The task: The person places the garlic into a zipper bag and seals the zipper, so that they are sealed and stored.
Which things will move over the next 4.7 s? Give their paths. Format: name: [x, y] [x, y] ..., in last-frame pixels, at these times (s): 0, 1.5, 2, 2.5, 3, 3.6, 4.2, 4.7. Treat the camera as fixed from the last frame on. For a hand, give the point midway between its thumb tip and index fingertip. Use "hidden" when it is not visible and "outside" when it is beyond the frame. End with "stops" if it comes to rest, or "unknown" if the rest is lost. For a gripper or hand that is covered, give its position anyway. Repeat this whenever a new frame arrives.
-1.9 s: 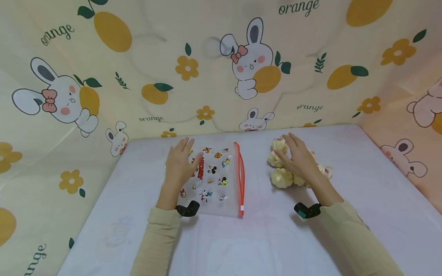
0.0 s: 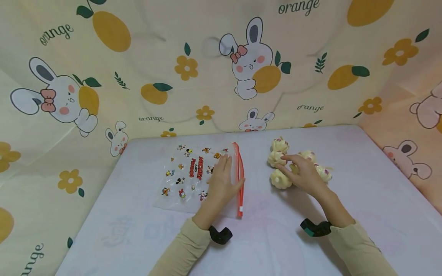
garlic bulb: [280, 179] [280, 179] [280, 179] [280, 179] [279, 179] [277, 179] [275, 179] [270, 176]
left hand: [241, 167] [232, 162] stops
right hand: [284, 163] [281, 177] [282, 178] [282, 179] [281, 178] [279, 178] [278, 176] [274, 171]

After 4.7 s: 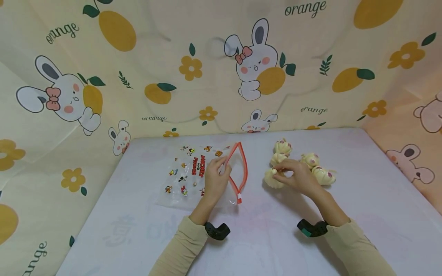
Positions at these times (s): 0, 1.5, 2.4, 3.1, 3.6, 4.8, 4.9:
garlic bulb: [274, 178] [261, 169] [249, 168] [242, 170] [241, 171] [235, 175] [234, 175]
right hand: [277, 172] [269, 163] [259, 161] [253, 165] [254, 167] [252, 175] [251, 175]

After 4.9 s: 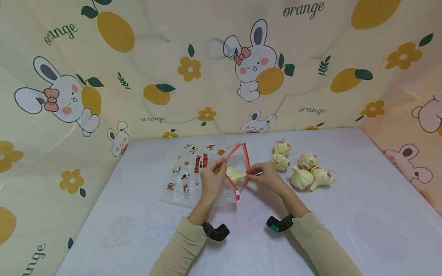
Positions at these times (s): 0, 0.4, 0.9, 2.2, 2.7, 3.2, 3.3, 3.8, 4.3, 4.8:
right hand: [250, 175] [252, 174] [257, 178] [280, 175] [292, 167] [298, 163] [299, 163] [298, 167] stops

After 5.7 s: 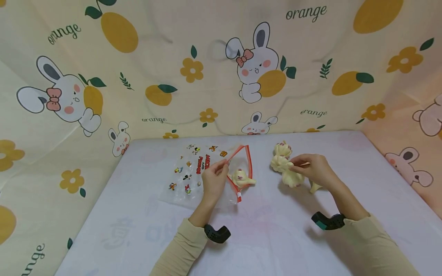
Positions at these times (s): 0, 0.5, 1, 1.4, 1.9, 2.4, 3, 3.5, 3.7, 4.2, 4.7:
garlic bulb: [292, 176] [284, 177] [276, 175] [271, 175] [265, 174] [262, 174] [257, 173] [254, 174] [253, 174] [251, 174] [249, 174]
right hand: [294, 167] [287, 166] [282, 164] [278, 164] [272, 163] [270, 163] [268, 164] [265, 165] [265, 165] stops

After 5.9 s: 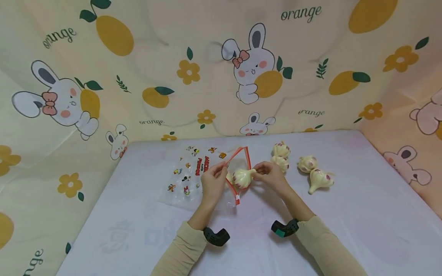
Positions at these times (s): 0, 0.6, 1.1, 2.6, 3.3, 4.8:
garlic bulb: [242, 178] [241, 178] [239, 179] [234, 182] stops
right hand: [257, 172] [257, 174] [256, 174] [250, 180] [250, 180] [270, 168]

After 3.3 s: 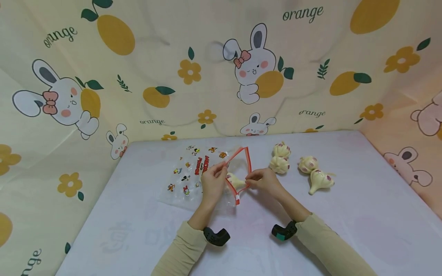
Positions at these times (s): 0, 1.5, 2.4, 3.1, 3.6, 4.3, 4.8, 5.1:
right hand: [250, 180] [270, 168] [282, 159] [287, 157] [288, 157] [287, 159] stops

